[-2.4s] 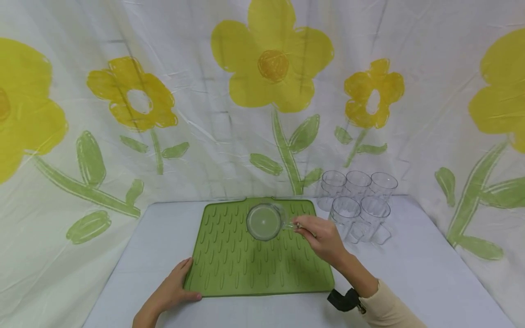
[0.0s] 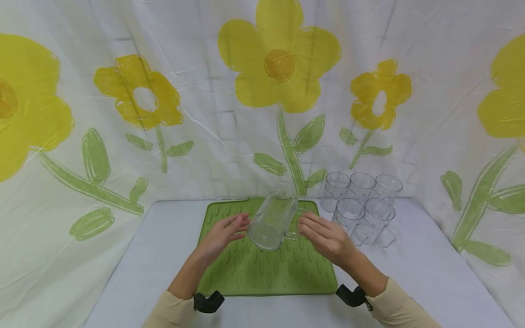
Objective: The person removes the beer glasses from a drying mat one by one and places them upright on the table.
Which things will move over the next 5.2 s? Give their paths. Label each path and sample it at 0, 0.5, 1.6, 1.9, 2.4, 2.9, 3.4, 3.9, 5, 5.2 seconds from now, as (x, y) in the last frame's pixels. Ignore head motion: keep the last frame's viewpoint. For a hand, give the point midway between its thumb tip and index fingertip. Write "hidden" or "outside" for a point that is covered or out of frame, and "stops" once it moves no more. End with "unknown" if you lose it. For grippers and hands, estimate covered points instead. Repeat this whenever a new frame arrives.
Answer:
clear beer glass with handle: (273, 221) (271, 224) (268, 226) (269, 225) (269, 226) (269, 231) (271, 236) (272, 239) (273, 244) (275, 244)
left hand: (243, 216) (253, 213) (262, 215) (263, 218) (263, 223) (262, 225) (265, 232) (265, 239) (265, 245) (266, 245)
right hand: (296, 228) (294, 231) (290, 236) (289, 239) (290, 236) (291, 226) (296, 223) (295, 226) (296, 233) (297, 234)

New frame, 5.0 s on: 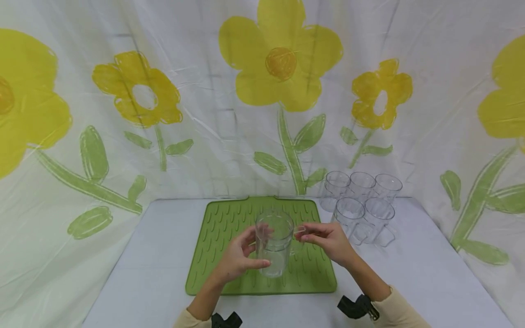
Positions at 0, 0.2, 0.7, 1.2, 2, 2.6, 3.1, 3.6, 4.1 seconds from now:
clear beer glass with handle: (274, 243) (275, 243) (277, 243) (280, 243) (289, 237) (297, 223) (309, 211) (326, 199) (347, 188)
left hand: (266, 244) (266, 244) (269, 244) (271, 242) (267, 238) (260, 238) (249, 241) (234, 243) (221, 247)
right hand: (297, 232) (297, 233) (299, 234) (301, 234) (311, 229) (321, 221) (334, 214) (351, 204) (372, 196)

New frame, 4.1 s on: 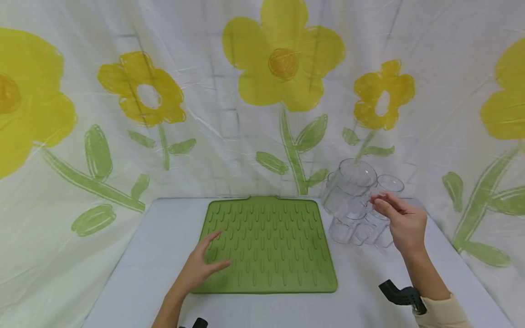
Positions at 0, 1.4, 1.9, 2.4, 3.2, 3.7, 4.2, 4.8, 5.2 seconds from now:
clear beer glass with handle: (349, 189) (405, 181) (421, 184) (429, 192) (415, 213) (405, 223) stops
left hand: (222, 245) (194, 272) (194, 277) stops
right hand: (374, 197) (430, 192) (447, 197) (454, 206) (437, 228) (424, 236) (420, 239) stops

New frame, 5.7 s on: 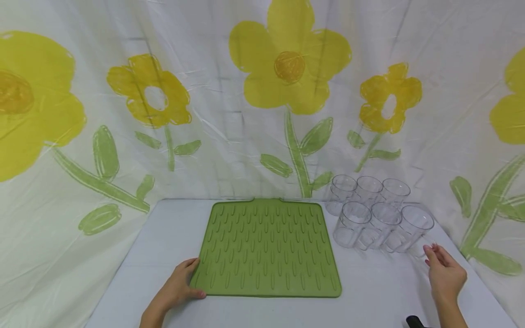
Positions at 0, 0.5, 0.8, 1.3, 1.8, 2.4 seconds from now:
left hand: (198, 278) (198, 278) (198, 278) (198, 278) (193, 252) (195, 230)
right hand: (426, 244) (427, 245) (432, 246) (434, 247) (442, 236) (415, 219)

